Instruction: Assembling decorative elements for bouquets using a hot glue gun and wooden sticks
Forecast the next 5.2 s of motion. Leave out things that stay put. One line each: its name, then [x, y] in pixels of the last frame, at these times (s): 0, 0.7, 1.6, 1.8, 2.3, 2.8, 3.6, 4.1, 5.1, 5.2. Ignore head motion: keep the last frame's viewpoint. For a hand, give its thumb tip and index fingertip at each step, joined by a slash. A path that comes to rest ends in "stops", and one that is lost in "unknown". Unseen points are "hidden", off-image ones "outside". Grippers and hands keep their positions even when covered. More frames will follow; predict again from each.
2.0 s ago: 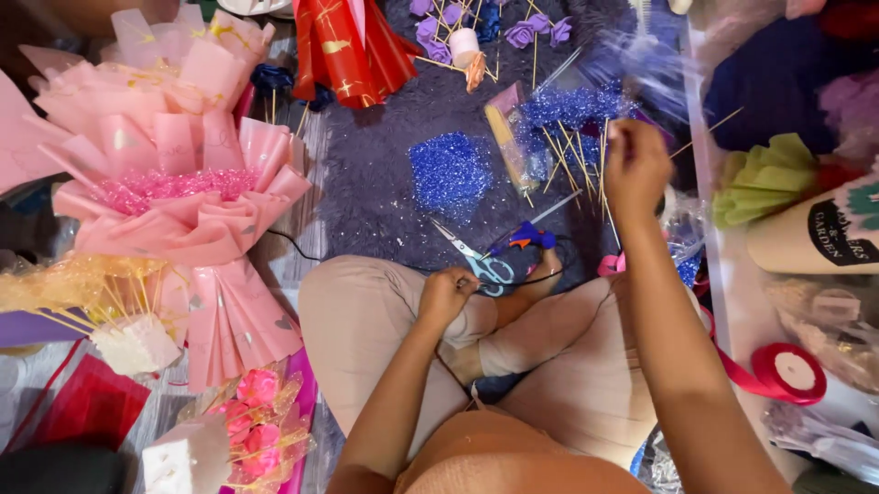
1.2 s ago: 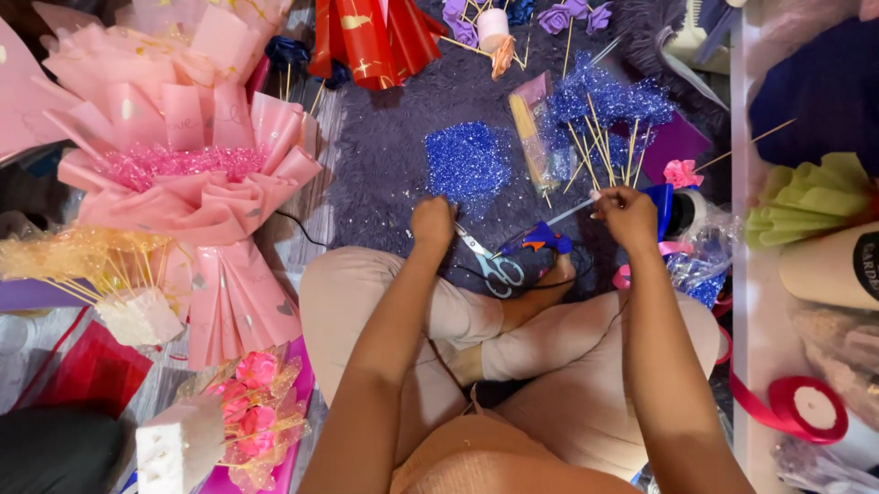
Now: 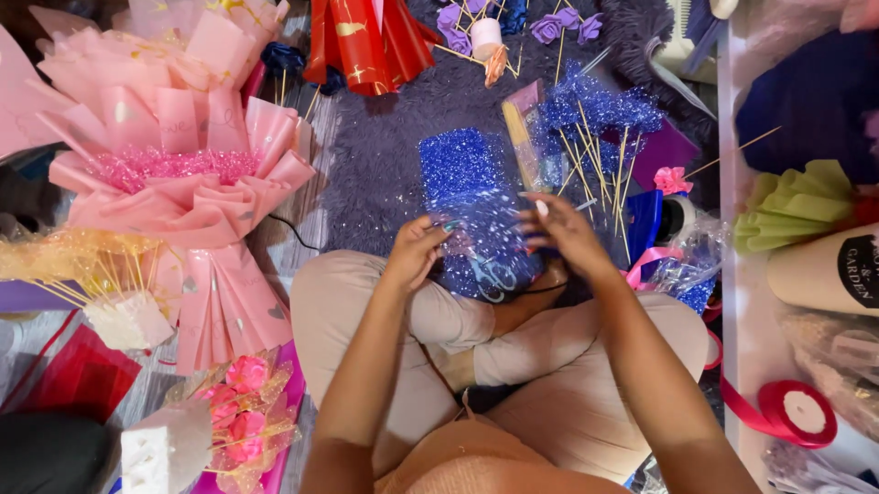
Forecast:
blue glitter mesh square: [481, 236] [478, 205] [470, 222] [480, 232] [484, 236] [486, 228] [480, 233] [388, 183] stops
left hand: [452, 227]/[454, 214] [440, 203]/[439, 162] [446, 226]/[463, 187] [461, 228]/[474, 209] [463, 236]/[483, 221] [436, 254]/[459, 228] [489, 249]/[486, 237] [402, 196]/[392, 197] stops
right hand: [540, 208]/[528, 194] [495, 231]/[482, 214] [492, 248]/[498, 241] [493, 244]/[509, 238] [512, 226]/[530, 232] [518, 225]/[533, 236] [513, 229]/[528, 237] [586, 183]/[581, 182] [641, 230]/[645, 227] [642, 232]/[647, 228]

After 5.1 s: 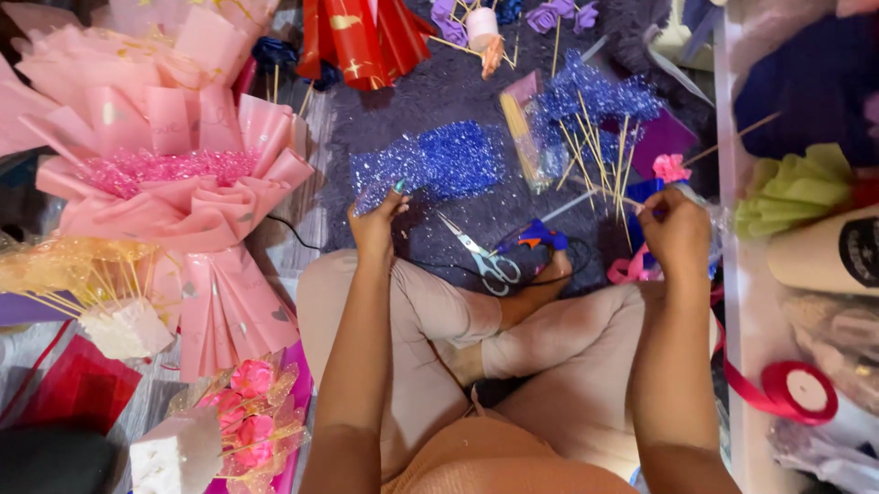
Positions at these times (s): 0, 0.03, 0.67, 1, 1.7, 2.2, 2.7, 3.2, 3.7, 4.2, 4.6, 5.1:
blue hot glue gun: [537, 235] [537, 235] [537, 235] [537, 235] [537, 235] [537, 235] [537, 229] [597, 240] [515, 245] [512, 242] [515, 243] [528, 232]
blue glitter mesh square: [389, 173] [389, 173] [402, 177] [409, 178] [426, 182] [429, 184] [440, 184] [443, 187] [454, 193] [453, 194] [454, 195] [447, 192]
wooden stick: [629, 200] [631, 199] [583, 172] [540, 199] [449, 256] stops
left hand: [402, 187]/[392, 186] [402, 187]/[393, 185] [412, 192]/[403, 188] [419, 192]/[409, 190] [444, 203]/[432, 196] [448, 209]/[435, 192] [455, 210]/[442, 193] [453, 214]/[443, 201] [455, 218]/[445, 203] [455, 219]/[446, 204] [454, 220]/[446, 209] [461, 217]/[451, 204]
right hand: [643, 212]/[648, 209] [645, 213]/[650, 209] [610, 152]/[612, 147] [531, 215]/[530, 203] [438, 227]/[434, 221] [444, 235]/[440, 226] [556, 232]/[564, 233] [563, 252]/[570, 232] [495, 266]/[532, 250] [494, 257]/[526, 254] [497, 253]/[524, 251] [523, 251]/[541, 242]

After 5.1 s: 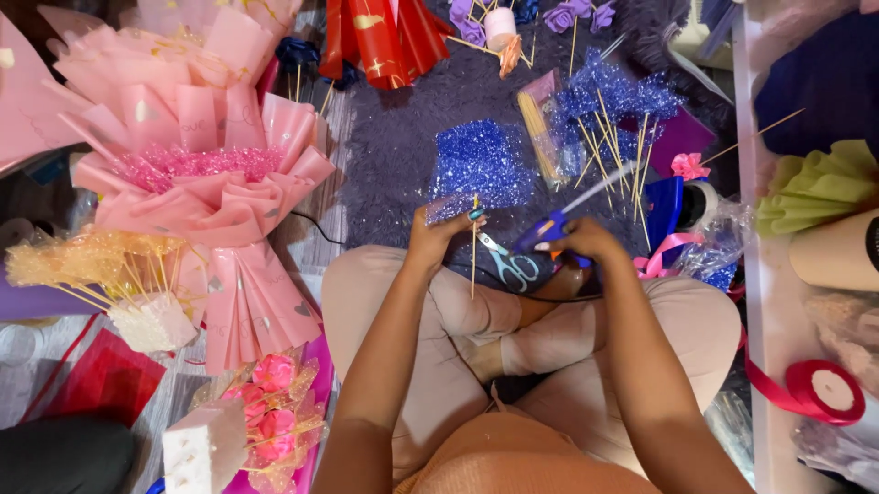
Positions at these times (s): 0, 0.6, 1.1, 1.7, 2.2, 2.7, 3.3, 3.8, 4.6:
blue glitter mesh square: [471, 189] [493, 199] [495, 198] [497, 200] [499, 207] [497, 206] [512, 233] [536, 251] [533, 219]
wooden stick: [474, 247] [481, 253] [482, 253] [484, 256] [487, 256] [487, 256] [491, 277] hidden hidden
left hand: [485, 215]/[475, 201] [487, 222]/[476, 206] [491, 226]/[480, 206] [491, 225]/[484, 208] [494, 231]/[491, 217] [491, 231]/[490, 220] [505, 253]/[502, 243] [521, 267]/[517, 262] [522, 241]/[522, 234]
right hand: [542, 249]/[559, 241] [505, 229]/[536, 184] [519, 221]/[545, 206] [518, 228]/[525, 218] [513, 226]/[518, 217] [510, 227]/[516, 218] [519, 252]/[526, 244] [534, 277]/[548, 281] [503, 293]/[491, 279]

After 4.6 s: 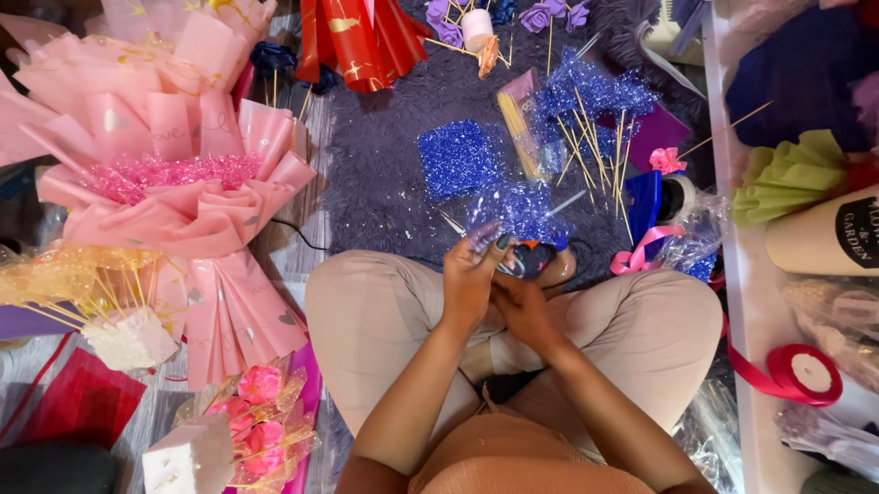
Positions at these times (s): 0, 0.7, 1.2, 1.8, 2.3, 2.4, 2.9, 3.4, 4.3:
blue glitter mesh square: [514, 217] [521, 228] [508, 225] [618, 116] [626, 71] [625, 67] [609, 85] stops
wooden stick: hidden hidden hidden [583, 175] [614, 129] [612, 124] [598, 134] hidden hidden
left hand: [504, 240]/[504, 233] [511, 256]/[505, 238] [511, 247]/[503, 235] [469, 239]/[475, 227] [429, 198]/[416, 210] [429, 203]/[420, 200] [416, 200]/[408, 193] [450, 186]/[452, 173] [442, 165]/[432, 167]
right hand: [487, 292]/[475, 279] [492, 291]/[485, 288] [492, 292]/[489, 293] [550, 213]/[559, 220] [606, 157]/[606, 156] [602, 151]/[602, 149] [594, 169]/[600, 174] [549, 181]/[544, 176] [631, 216]/[629, 217]

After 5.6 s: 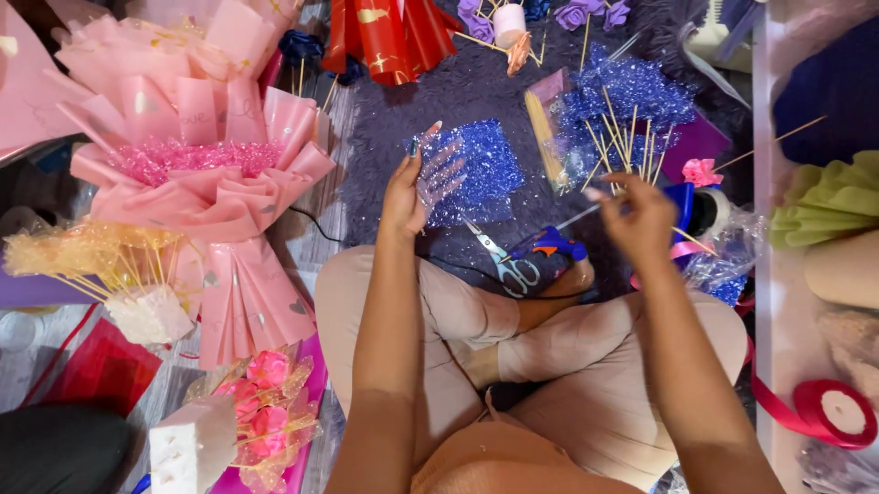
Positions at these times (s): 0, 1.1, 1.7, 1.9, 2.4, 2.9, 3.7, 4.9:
blue glitter mesh square: [442, 167] [487, 189] [497, 180] [496, 181] [502, 168] [502, 168] [500, 178] [456, 161]
wooden stick: hidden hidden hidden hidden hidden hidden [513, 209] [473, 203]
left hand: [417, 147]/[433, 128] [480, 181]/[497, 168] [461, 172]/[498, 157] [493, 195]/[495, 169] [489, 184]/[485, 167] [506, 197]/[507, 190] [504, 195]/[501, 192] [478, 188]/[470, 174]
right hand: [596, 200]/[601, 183] [513, 193]/[531, 192] [524, 185]/[544, 196] [526, 183]/[545, 194] [527, 186]/[567, 150] [527, 181]/[564, 141] [511, 220]/[497, 218] [549, 246]/[576, 232]

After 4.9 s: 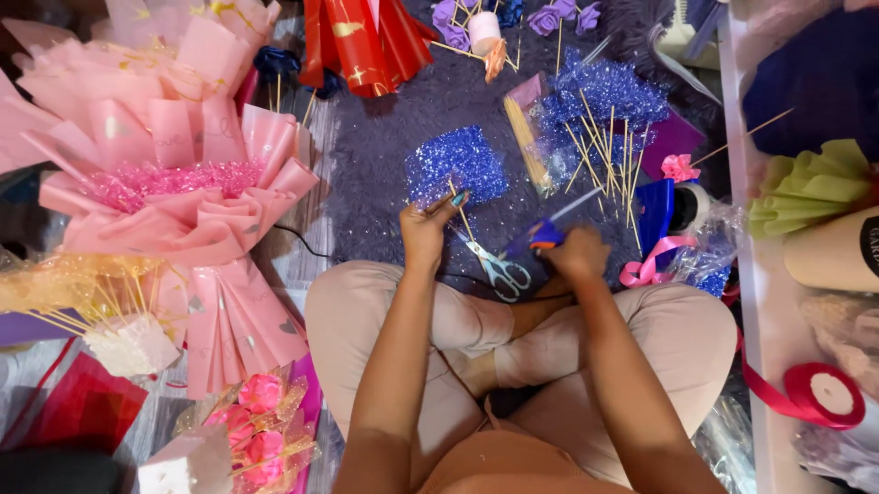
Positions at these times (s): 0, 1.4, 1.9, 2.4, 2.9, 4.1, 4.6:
blue glitter mesh square: [442, 173] [486, 188] [473, 176] [493, 191] [497, 200] [499, 209] [491, 211]
wooden stick: [461, 213] [490, 236] [481, 227] [493, 250] [490, 253] hidden hidden
left hand: [466, 198]/[457, 184] [491, 212]/[484, 199] [478, 207]/[470, 196] [497, 221]/[491, 211] [500, 228]/[498, 216] [500, 228]/[496, 212] [482, 218]/[488, 217]
right hand: [539, 250]/[565, 235] [516, 244]/[527, 234] [529, 249]/[542, 239] [526, 219]/[550, 183] [519, 217]/[525, 211] [517, 232]/[521, 228] [509, 256]/[511, 235]

